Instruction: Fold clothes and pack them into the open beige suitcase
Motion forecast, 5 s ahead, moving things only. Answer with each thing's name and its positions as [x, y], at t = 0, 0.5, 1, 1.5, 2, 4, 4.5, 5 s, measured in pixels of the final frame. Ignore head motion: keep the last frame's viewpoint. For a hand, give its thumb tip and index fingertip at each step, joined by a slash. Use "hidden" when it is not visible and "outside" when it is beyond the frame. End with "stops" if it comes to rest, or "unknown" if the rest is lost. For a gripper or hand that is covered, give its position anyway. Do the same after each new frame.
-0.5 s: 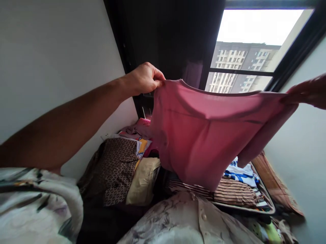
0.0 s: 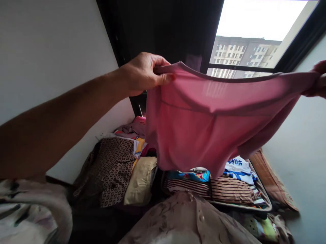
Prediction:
pink top: [209, 119] [208, 113] [212, 91] [191, 167] [191, 177] [189, 177] [188, 175] [189, 173]
left hand: [172, 79]/[171, 76] [190, 66]/[193, 55] [196, 59]/[194, 53] [180, 195]/[175, 186] [185, 215]/[174, 208] [181, 239]/[183, 236] [184, 240]/[183, 239] [183, 241]/[183, 241]

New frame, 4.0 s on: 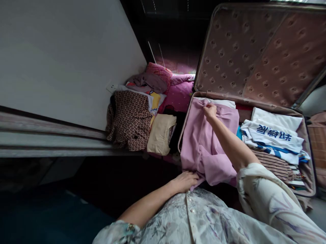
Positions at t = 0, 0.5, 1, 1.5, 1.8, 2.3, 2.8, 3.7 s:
pink top: [208, 142] [208, 142] [210, 140] [209, 139] [208, 140] [214, 156] [213, 158] [211, 129]
left hand: [194, 189]/[195, 187] [196, 191]/[196, 190] [195, 191]/[195, 191] [194, 190]/[195, 192] [193, 192]/[194, 193] [185, 199]/[186, 200] [185, 203]/[187, 202] [200, 112]/[195, 111]

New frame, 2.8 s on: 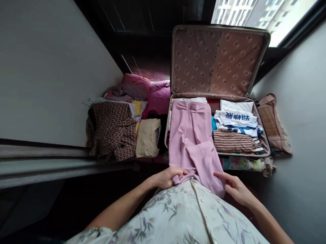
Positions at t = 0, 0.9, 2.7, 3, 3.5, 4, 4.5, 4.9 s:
pink top: [194, 144] [190, 122] [191, 126] [191, 126] [192, 124] [193, 124] [190, 127] [191, 126]
left hand: [176, 185]/[177, 183] [178, 109]/[174, 110] unknown

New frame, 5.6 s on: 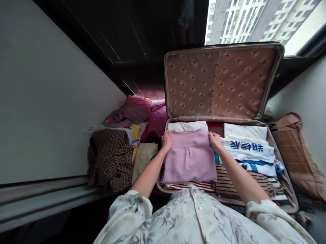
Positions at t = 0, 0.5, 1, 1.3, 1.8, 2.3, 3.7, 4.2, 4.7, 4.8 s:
left hand: [169, 133]/[171, 134] [169, 134]/[169, 131] [200, 134]/[197, 134] [197, 132]/[198, 134] [179, 136]/[180, 137] [194, 133]/[194, 136] [146, 176]/[147, 176] [171, 153]/[171, 153] [170, 153]/[169, 149] [171, 153]/[170, 149]
right hand: [208, 132]/[208, 136] [208, 134]/[208, 135] [210, 141]/[210, 139] [212, 143]/[212, 141] [212, 145]/[212, 142] [215, 149]/[214, 146] [208, 151]/[212, 151] [207, 154]/[208, 153] [201, 157]/[198, 154] [201, 157]/[198, 153]

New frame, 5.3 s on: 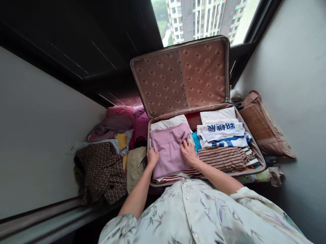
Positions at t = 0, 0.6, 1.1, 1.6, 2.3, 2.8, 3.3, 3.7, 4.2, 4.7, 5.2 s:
pink top: [171, 150] [173, 149] [173, 149] [174, 149] [171, 155] [168, 143] [176, 164] [177, 170] [177, 167] [174, 168] [174, 168]
left hand: [157, 151]/[156, 148] [159, 151]/[156, 147] [159, 152]/[156, 148] [158, 147]/[157, 148] [145, 150]/[147, 149] [146, 151]/[146, 151] [158, 171]/[154, 163] [163, 177]/[162, 164] [172, 179]/[171, 159] [141, 184]/[140, 177] [134, 187]/[132, 185]
right hand: [184, 149]/[181, 145] [190, 148]/[191, 146] [191, 148]/[190, 144] [187, 144]/[187, 143] [189, 150]/[190, 146] [190, 150]/[192, 145] [199, 169]/[198, 162] [198, 171]/[197, 158] [186, 173]/[183, 157] [193, 173]/[188, 165] [162, 180]/[159, 175]

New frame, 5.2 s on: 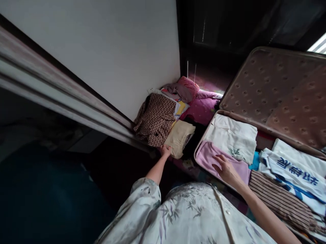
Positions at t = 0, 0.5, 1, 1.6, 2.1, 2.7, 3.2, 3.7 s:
cream folded garment: [179, 138] [177, 137] [181, 133] [199, 149] [263, 181] [278, 194] [275, 194] [278, 195]
left hand: [169, 147]/[167, 145] [166, 145]/[165, 145] [183, 133]/[183, 133] [188, 138]/[185, 137] [245, 162]/[238, 159] [254, 190]/[255, 193] [254, 192]/[252, 191] [255, 172]/[260, 171]
right hand: [213, 164]/[210, 157] [182, 154]/[180, 151] [181, 144]/[182, 131] [224, 150]/[219, 140] [307, 198]/[299, 192] outside/[315, 225] outside/[311, 223] [308, 199]/[312, 194]

